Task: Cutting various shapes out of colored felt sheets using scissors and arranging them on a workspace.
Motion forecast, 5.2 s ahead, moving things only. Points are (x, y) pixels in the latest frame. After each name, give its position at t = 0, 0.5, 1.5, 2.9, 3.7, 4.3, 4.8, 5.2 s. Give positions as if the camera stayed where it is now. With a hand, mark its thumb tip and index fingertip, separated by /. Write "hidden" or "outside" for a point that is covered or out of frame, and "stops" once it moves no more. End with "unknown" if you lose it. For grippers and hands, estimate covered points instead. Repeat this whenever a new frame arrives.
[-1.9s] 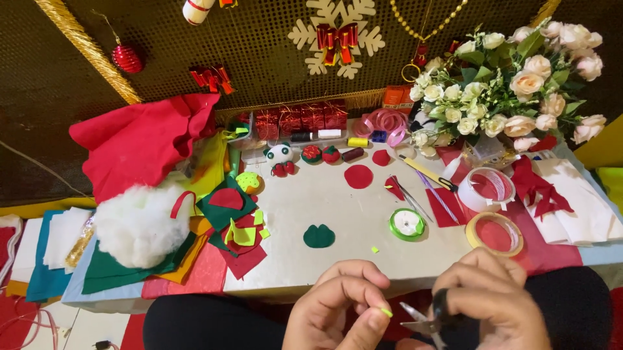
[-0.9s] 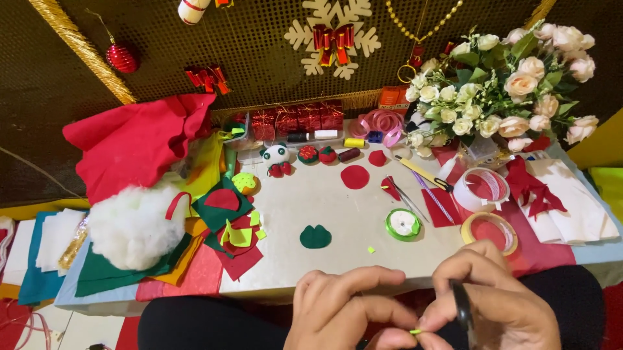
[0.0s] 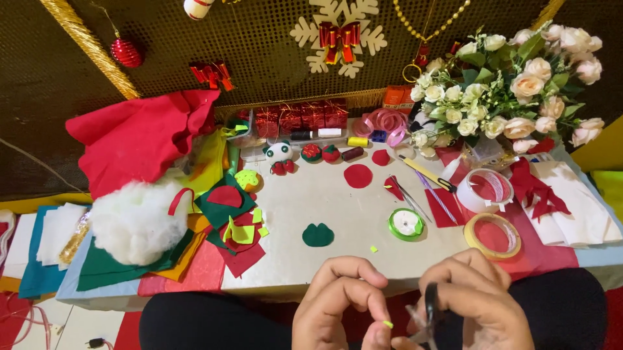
black-handled scissors: (428, 321) (404, 331) (409, 328) (464, 297) (370, 240) (321, 228) (323, 233) (336, 227)
tiny neon yellow felt circle: (387, 324) (379, 330) (381, 330) (412, 312) (353, 253) (341, 242) (331, 234) (324, 228)
left hand: (389, 319)/(383, 323) (381, 319)/(374, 323) (380, 322)/(375, 323) (404, 319)/(396, 318) (306, 264)/(304, 237) (349, 299)/(313, 247) (352, 313)/(314, 247) (354, 311)/(321, 242)
right hand: (399, 341)/(424, 329) (390, 333)/(419, 340) (401, 328)/(426, 335) (426, 324)/(427, 324) (360, 255)/(362, 251) (327, 239)/(332, 236) (333, 239)/(337, 237) (339, 240)/(346, 234)

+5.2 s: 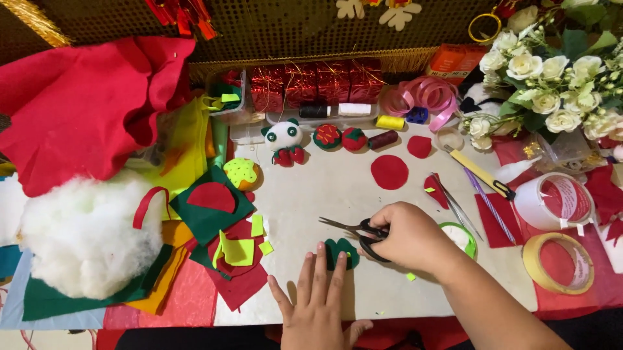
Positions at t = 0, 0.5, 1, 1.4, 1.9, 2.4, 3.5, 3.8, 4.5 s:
black-handled scissors: (360, 233) (393, 238) (442, 257) (405, 296) (389, 298) (434, 279) (448, 303) (454, 309) (370, 254)
tiny neon yellow felt circle: (349, 255) (349, 255) (349, 255) (367, 253) (369, 254) (371, 254) (371, 254) (371, 254) hidden
small neon yellow felt square: (411, 276) (411, 276) (411, 276) (411, 276) (411, 276) (411, 276) (389, 321) (399, 331) (341, 271)
dark green felt frog-head cutout: (342, 254) (345, 254) (353, 255) stops
left hand: (373, 326)/(341, 254) (385, 317)/(346, 253) (403, 323)/(333, 255) (392, 326)/(340, 258) (379, 327)/(341, 258) (409, 336)/(347, 258) (385, 329)/(380, 331) (396, 338)/(388, 340) (335, 274)/(341, 281)
right hand: (365, 253)/(373, 243) (384, 260)/(396, 255) (420, 274)/(424, 264) (392, 320)/(387, 275) (387, 315)/(378, 271) (433, 298)/(442, 271) (404, 327)/(425, 285) (409, 332)/(435, 294) (377, 266)/(383, 242)

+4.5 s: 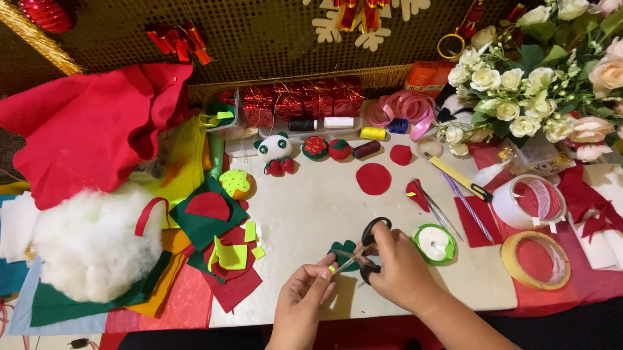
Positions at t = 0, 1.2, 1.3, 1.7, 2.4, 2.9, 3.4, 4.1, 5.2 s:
black-handled scissors: (360, 255) (416, 297) (418, 301) (448, 311) (504, 343) (451, 342) outside outside outside
small neon yellow felt square: (331, 269) (358, 304) (357, 306) (363, 321) outside outside outside outside outside
left hand: (326, 273)/(332, 280) (356, 316)/(356, 308) (355, 319)/(355, 310) (361, 328)/(359, 325) outside outside outside outside outside
right hand: (367, 266)/(371, 242) (370, 312)/(401, 277) (371, 314)/(406, 285) (388, 330)/(432, 290) outside/(468, 309) (427, 349)/outside outside outside outside

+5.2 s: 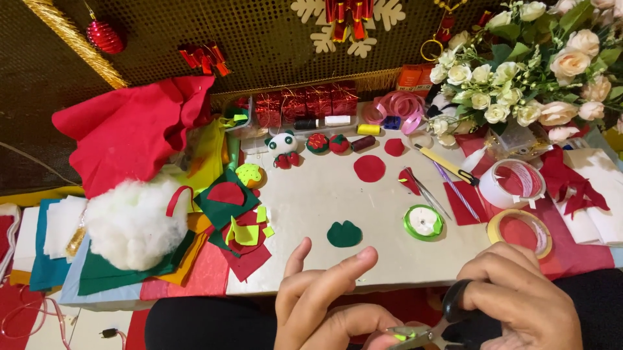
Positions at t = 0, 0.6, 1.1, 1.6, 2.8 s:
black-handled scissors: (436, 331) (441, 328) (513, 314) (464, 319) (505, 335)
small neon yellow felt square: (401, 336) (401, 331) (404, 324) (414, 332) (418, 330)
left hand: (406, 332)/(396, 336) (396, 323)/(396, 329) (410, 323)/(393, 327) (418, 324)/(395, 331) (417, 340)/(405, 335)
right hand: (450, 337)/(470, 328) (457, 332)/(475, 323) (456, 339)/(458, 315) (424, 348)/(428, 327) (432, 335)/(428, 330)

